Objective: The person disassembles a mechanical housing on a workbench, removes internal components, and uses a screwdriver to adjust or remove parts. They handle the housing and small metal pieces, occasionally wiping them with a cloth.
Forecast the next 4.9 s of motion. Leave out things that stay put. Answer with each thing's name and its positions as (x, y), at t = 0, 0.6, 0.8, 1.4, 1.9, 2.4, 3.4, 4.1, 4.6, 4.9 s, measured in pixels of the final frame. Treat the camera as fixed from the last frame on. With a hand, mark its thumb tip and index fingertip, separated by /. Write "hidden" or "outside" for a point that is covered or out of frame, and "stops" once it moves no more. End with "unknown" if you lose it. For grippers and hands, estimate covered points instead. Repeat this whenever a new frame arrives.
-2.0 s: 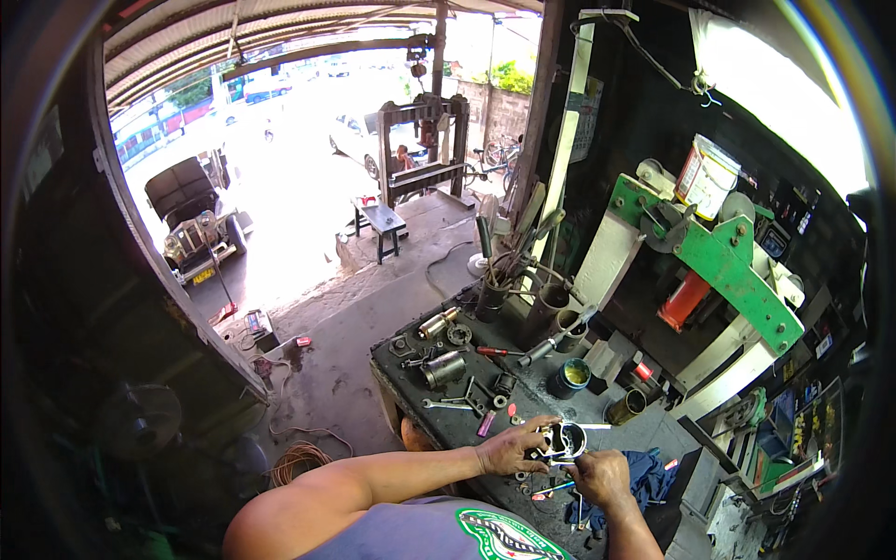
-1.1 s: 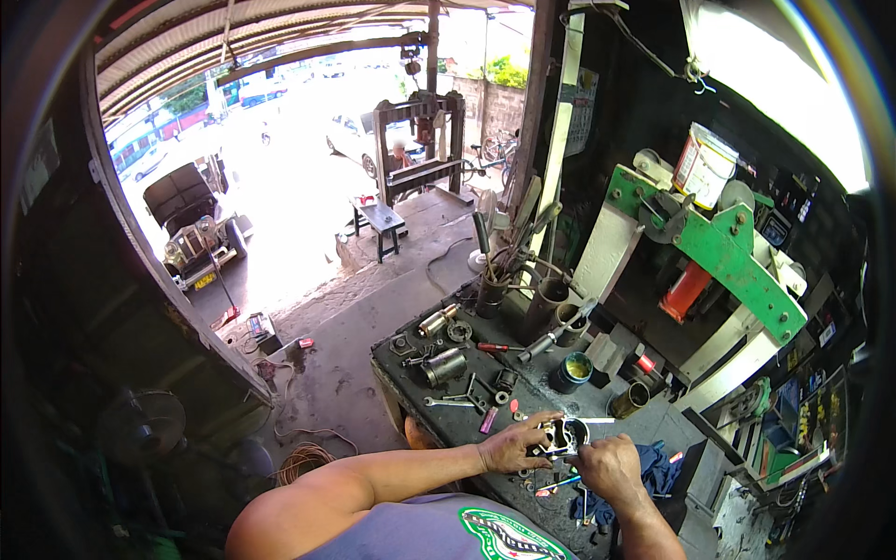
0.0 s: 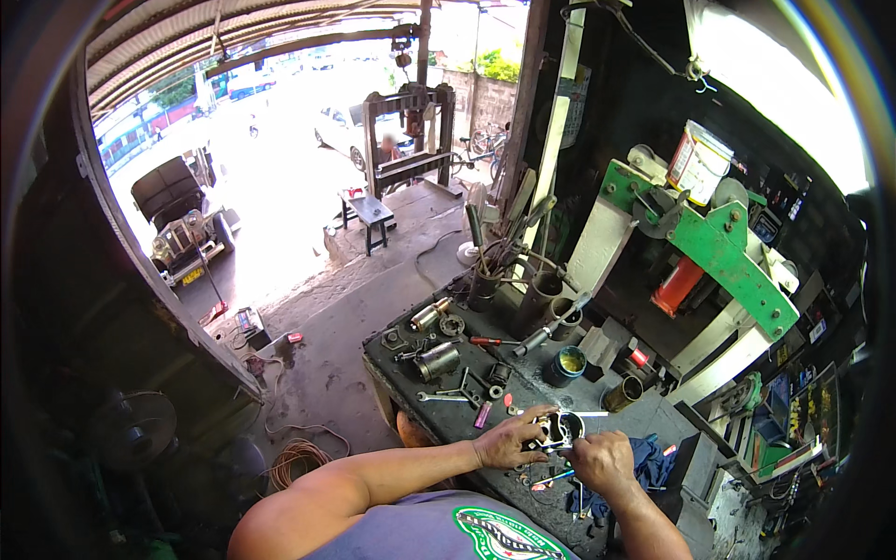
thin screwdriver: (563, 449) (563, 453) (563, 452) (563, 450) (560, 452) (563, 451) (561, 454) (564, 448) (565, 516) (556, 497)
left hand: (545, 461)/(545, 441) (547, 463)/(544, 442) (547, 462)/(546, 441) (546, 458)/(546, 440) (547, 460)/(544, 443) (543, 462)/(544, 441) (546, 461)/(543, 444) (529, 465)/(536, 438) (513, 458)/(543, 398) (519, 463)/(545, 399)
right hand: (563, 455)/(582, 456) (562, 458)/(581, 459) (559, 457)/(577, 457) (564, 455)/(581, 456) (565, 460)/(582, 459) (564, 460)/(579, 460) (563, 460)/(580, 460) (562, 461)/(577, 464) (553, 517)/(557, 523) (548, 502)/(553, 498)

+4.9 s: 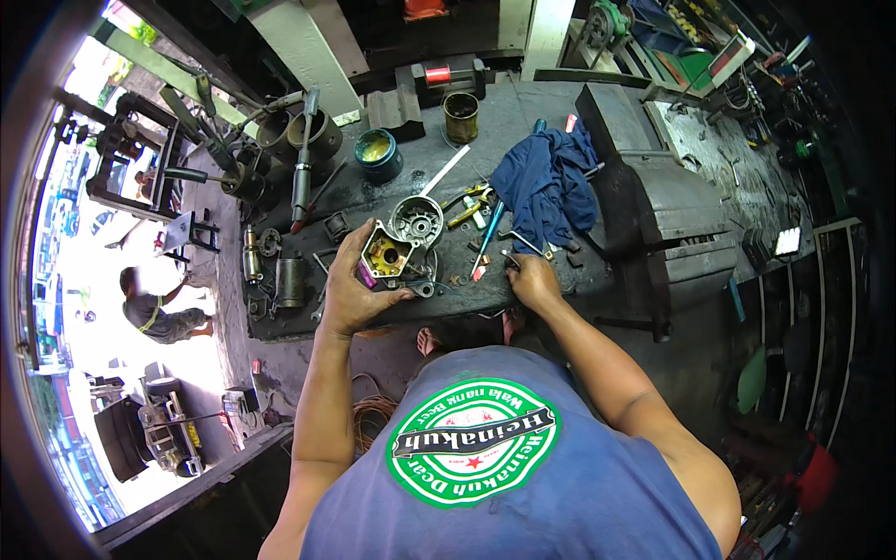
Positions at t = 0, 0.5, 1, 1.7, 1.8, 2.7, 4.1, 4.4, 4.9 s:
thin screwdriver: (511, 259) (464, 258) hidden hidden hidden hidden hidden hidden hidden
silver combination wrench: hidden hidden hidden hidden hidden (519, 239) (451, 245) (454, 244) (442, 249)
left hand: (416, 298)/(371, 218) (430, 282)/(358, 239) (423, 287)/(357, 238) (423, 282)/(357, 238) (424, 281)/(356, 237) (416, 287)/(343, 241) (425, 282)/(362, 237) stops
right hand: (509, 271)/(510, 262) (477, 263)/(483, 259) (492, 244)/(496, 238) (429, 256)/(431, 245) (426, 253)/(428, 242) (527, 249)/(532, 242) (435, 252)/(433, 240) (434, 248)/(436, 248) (434, 252)/(435, 241)

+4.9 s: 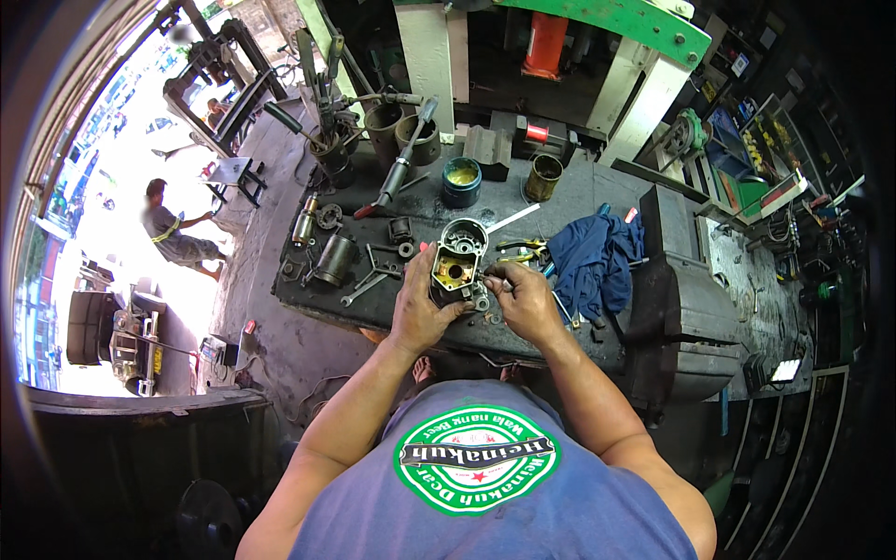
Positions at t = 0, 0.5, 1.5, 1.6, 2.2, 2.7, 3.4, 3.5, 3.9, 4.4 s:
silver combination wrench: (496, 283) (502, 282) (504, 280) (504, 281) (510, 315) (502, 283) stops

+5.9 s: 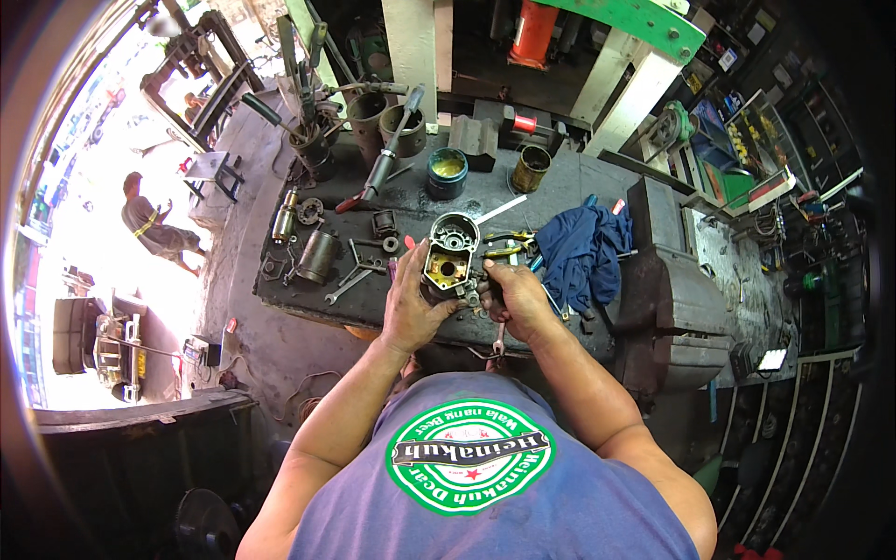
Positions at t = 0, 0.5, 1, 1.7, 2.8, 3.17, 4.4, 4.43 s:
cast metal starter housing: (451, 256) (450, 255) (447, 254) (448, 254) (444, 262) (460, 275) (453, 293) (453, 293)
silver combination wrench: (498, 319) (494, 291) (494, 319) (488, 324) (514, 334) (536, 326) (487, 283) (487, 283)
left hand: (462, 304)/(422, 240) (461, 304)/(421, 240) (456, 303)/(418, 240) (453, 301)/(419, 239) (445, 293)/(415, 239) (421, 302)/(448, 218) (451, 296)/(453, 271) (452, 296)/(454, 270)
right hand: (487, 262)/(481, 286) (482, 287)/(486, 279) (482, 267)/(475, 278) (477, 267)/(468, 285) (507, 319)/(508, 332) (534, 321)/(525, 315) (481, 292)/(478, 284) (481, 291)/(481, 281)

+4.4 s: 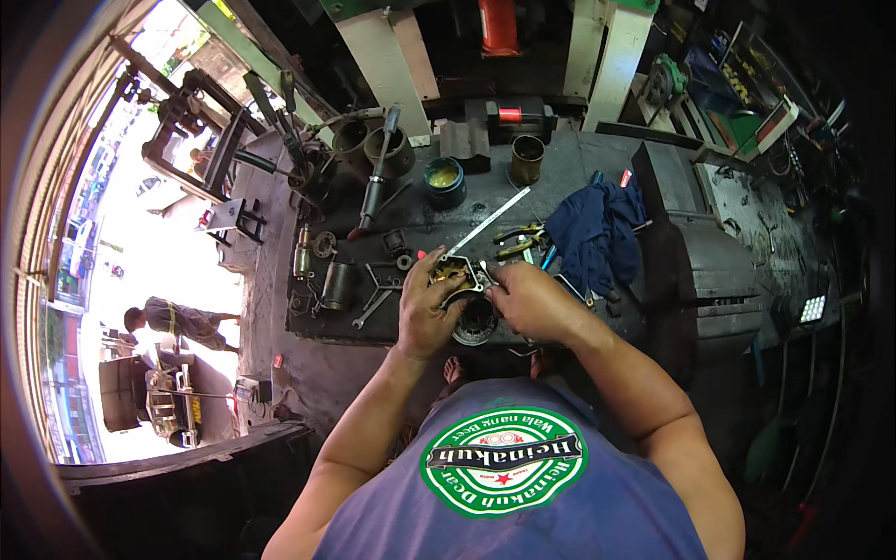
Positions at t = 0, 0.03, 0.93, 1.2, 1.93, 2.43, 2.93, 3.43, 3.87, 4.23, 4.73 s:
silver combination wrench: (497, 281) (496, 281) (548, 299) stops
slim steel socket wrench: (573, 287) (573, 287) (592, 261) (597, 253) (495, 262) (492, 265) (489, 264) (478, 233) (498, 280) (484, 231) (501, 265)
left hand: (464, 300)/(460, 275) (465, 300)/(460, 275) (463, 297)/(415, 242) (462, 295)/(446, 253) (470, 293)/(463, 267) (470, 300)/(465, 270) (466, 299)/(463, 270) (465, 297)/(463, 269) (467, 296)/(463, 268) (465, 293)/(466, 266) (459, 292)/(457, 268)
right hand: (490, 291)/(488, 283) (490, 290)/(490, 280) (565, 277)/(566, 266) (587, 248)/(593, 237) (496, 264)/(498, 270) (492, 272)/(498, 270) (493, 285)/(481, 262) (477, 233)/(459, 210) (510, 290)/(504, 280) (485, 217)/(478, 196) (500, 259)/(493, 259)

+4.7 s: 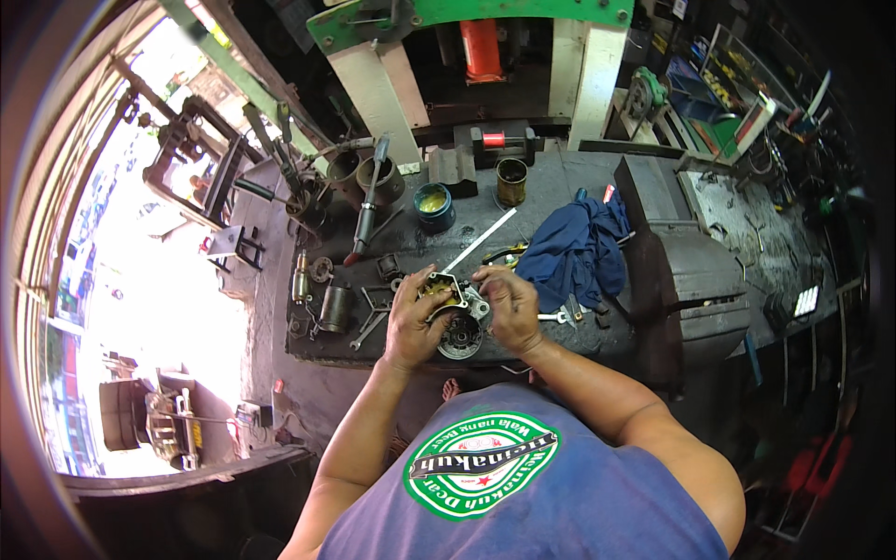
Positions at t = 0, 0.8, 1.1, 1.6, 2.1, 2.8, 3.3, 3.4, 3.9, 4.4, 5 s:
right hand: (484, 281)/(479, 282) (465, 275)/(467, 282) (461, 281)/(464, 279) (464, 280)/(464, 279) (463, 283)/(463, 289) (452, 281)/(452, 278) (453, 273)/(456, 283) (452, 280)/(458, 282) (454, 282)/(457, 283) (454, 283)/(457, 296) (473, 267)/(463, 284)

